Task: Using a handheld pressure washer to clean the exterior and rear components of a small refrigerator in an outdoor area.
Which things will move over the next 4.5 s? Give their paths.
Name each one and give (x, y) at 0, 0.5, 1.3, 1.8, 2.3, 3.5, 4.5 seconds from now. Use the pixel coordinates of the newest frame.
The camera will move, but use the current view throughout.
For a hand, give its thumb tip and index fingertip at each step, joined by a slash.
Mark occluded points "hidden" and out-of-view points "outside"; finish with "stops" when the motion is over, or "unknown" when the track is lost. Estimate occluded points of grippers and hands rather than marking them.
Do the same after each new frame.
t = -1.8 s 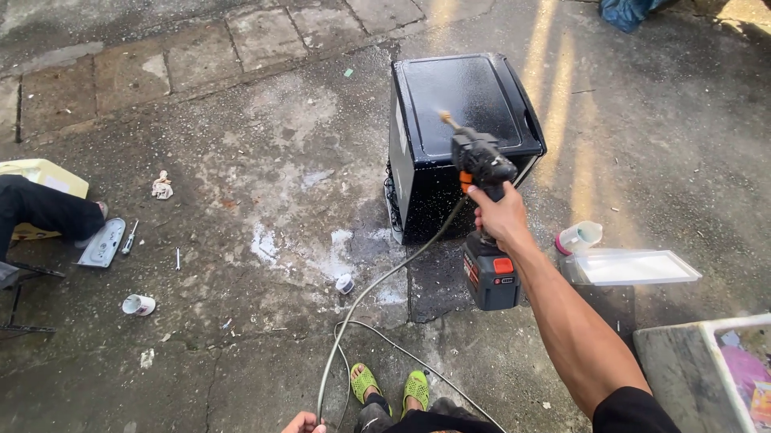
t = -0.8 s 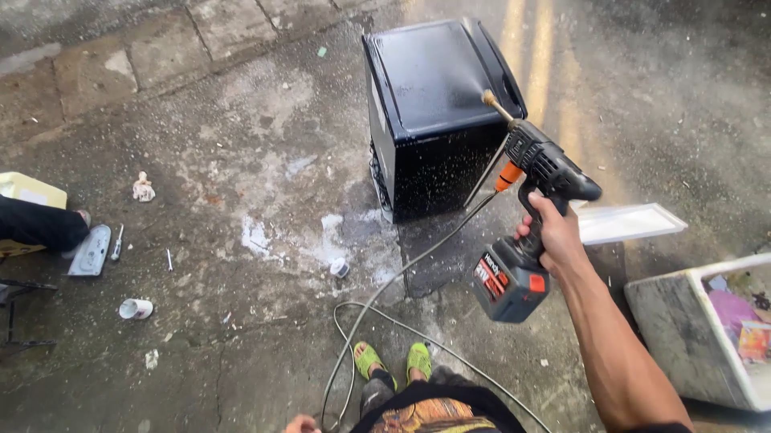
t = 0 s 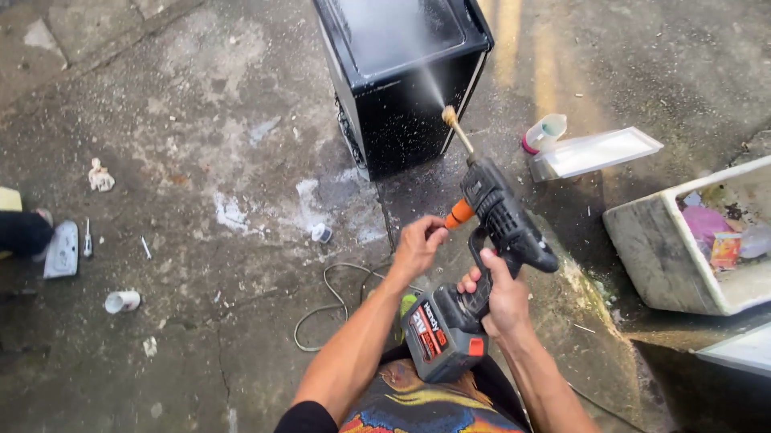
black cordless pressure washer gun: (496, 235) (505, 205) (559, 92) (551, 44) (520, 13) (511, 99) (517, 110)
gray water hose: (347, 289) (359, 254) (429, 197) (409, 156) (429, 103) (422, 148) (425, 169)
left hand: (444, 234)/(447, 229) (460, 200)/(464, 199) (507, 119)/(507, 117) (458, 79)/(452, 79) (389, 91)/(359, 75) (390, 92)/(353, 69) (372, 97)/(359, 85)
right hand: (480, 252)/(482, 259) (488, 219)/(490, 226) (543, 106)/(547, 114) (536, 62)/(541, 70) (507, 43)/(509, 49) (531, 128)/(550, 138) (531, 146)/(541, 158)

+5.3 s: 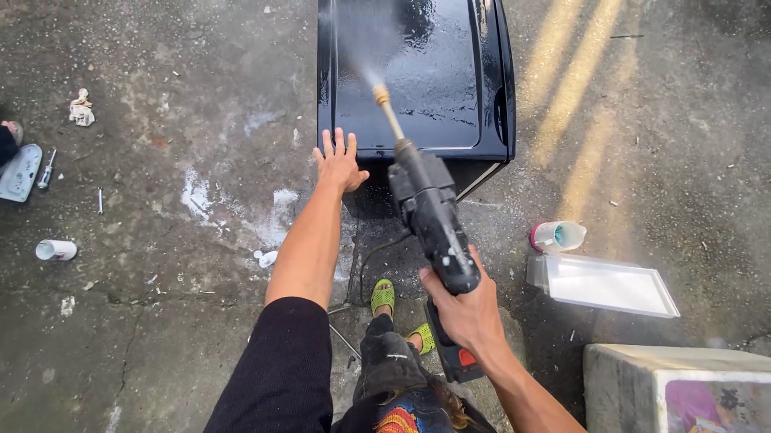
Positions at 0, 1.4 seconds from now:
black cordless pressure washer gun: (431, 210) (451, 338)
gray water hose: (359, 289) (346, 303)
right hand: (425, 278)/(440, 276) (466, 407)/(483, 390)

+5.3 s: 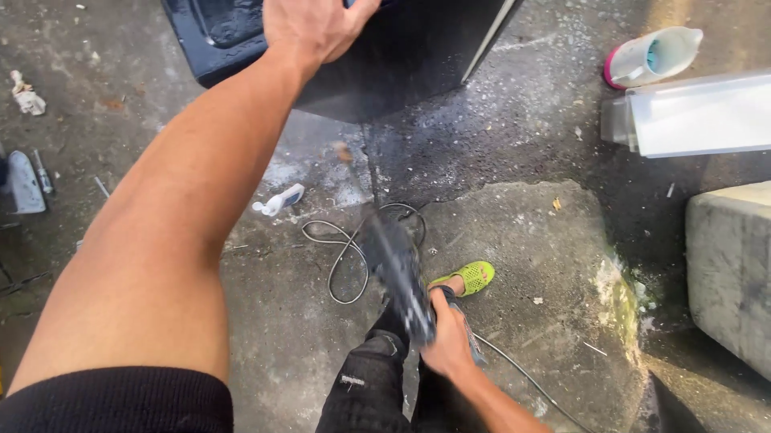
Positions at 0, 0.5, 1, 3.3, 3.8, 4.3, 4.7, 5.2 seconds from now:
black cordless pressure washer gun: (393, 262) (461, 223) (473, 223) (427, 229) (397, 231) (462, 290) (521, 299) (542, 305)
small black refrigerator: hidden hidden (350, 14) hidden hidden (345, 17) (349, 2) outside
gray water hose: (349, 243) (346, 237) (351, 236) (351, 239) (349, 238) (350, 240) (363, 248) (366, 251)
right hand: (423, 331)/(429, 316) (451, 275)/(473, 277) (463, 272)/(478, 264) (429, 274)/(446, 268) (414, 287)/(422, 272) (462, 355)/(485, 340) (488, 356)/(543, 343) (512, 379)/(542, 370)

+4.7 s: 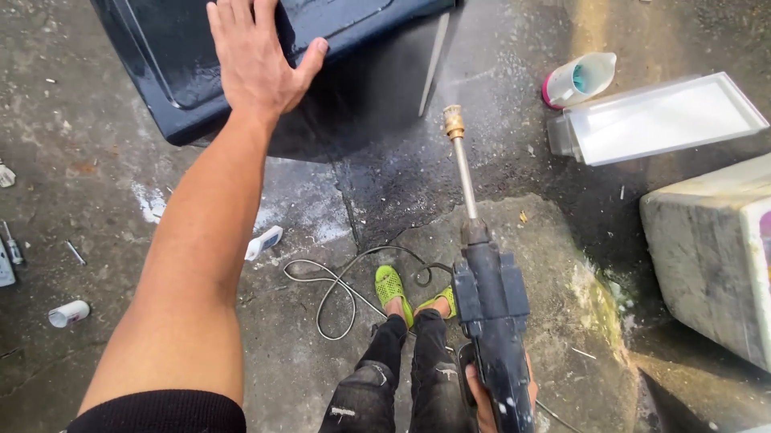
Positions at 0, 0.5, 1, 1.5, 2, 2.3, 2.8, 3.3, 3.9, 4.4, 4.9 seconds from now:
black cordless pressure washer gun: (492, 307) (512, 310) (573, 226) (678, 78) outside outside outside outside outside outside outside
small black refrigerator: (295, 63) (273, 12) outside outside outside outside outside outside outside outside outside
gray water hose: (337, 279) (341, 281) (365, 268) (407, 246) (543, 92) (536, 55) (550, 6) outside (550, 8) (551, 37) (574, 67)
left hand: (320, 41)/outside (323, 42)/(270, 0) (323, 52)/(271, 5) outside outside outside outside outside outside outside outside
right hand: (469, 367)/(518, 346) (495, 387)/(522, 374) unknown

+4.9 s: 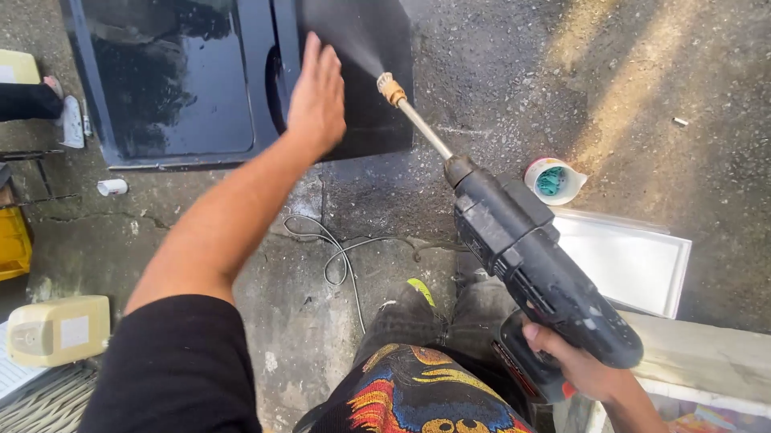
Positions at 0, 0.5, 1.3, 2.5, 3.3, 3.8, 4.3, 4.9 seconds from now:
black cordless pressure washer gun: (524, 253) (492, 298) (427, 298) (474, 267) (450, 208) (447, 194) (443, 159) (455, 136)
small black refrigerator: (247, 72) (238, 79) (221, 68) (237, 63) (228, 59) (227, 45) (225, 35) (223, 21)
gray water hose: (342, 250) (334, 263) (311, 296) (330, 245) (330, 222) (331, 219) (326, 209) (324, 208)
left hand: (346, 118)/(343, 76) (323, 103)/(323, 60) (305, 168)/(291, 135) (304, 76)/(267, 18) (309, 26)/outside outside outside outside
right hand: (524, 324)/(537, 346) (504, 365)/(510, 350) (470, 366)/(490, 347) (500, 325)/(520, 317) (467, 246)/(482, 229) (461, 230)/(474, 195) (454, 202)/(476, 191) (461, 171)/(481, 161)

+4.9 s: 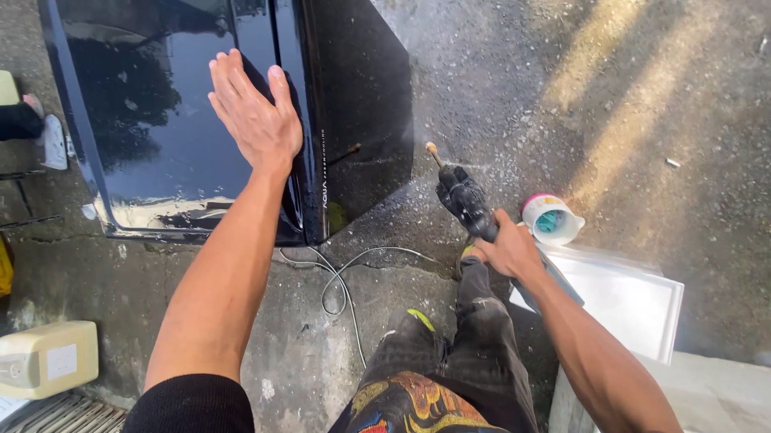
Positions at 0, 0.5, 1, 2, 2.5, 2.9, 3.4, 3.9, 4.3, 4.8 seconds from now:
black cordless pressure washer gun: (465, 201) (453, 177) (449, 161) (470, 146) (498, 175) (504, 175) (491, 207) (480, 214) (485, 203) (486, 207)
small black refrigerator: (239, 111) (231, 108) (223, 103) (224, 89) (225, 88) (221, 83) (229, 91) (244, 100) (243, 104) (243, 112)
gray water hose: (336, 273) (334, 266) (329, 264) (326, 264) (326, 280) (323, 279) (341, 269) (350, 259) stops
right hand: (472, 238)/(491, 226) (474, 220)/(487, 205) (465, 185)/(471, 173) (483, 199)/(501, 185) (512, 234)/(526, 206) (526, 245)/(540, 226) (513, 266)/(530, 256) (494, 264)/(505, 244) (497, 256)/(508, 244) (500, 257)/(516, 249)

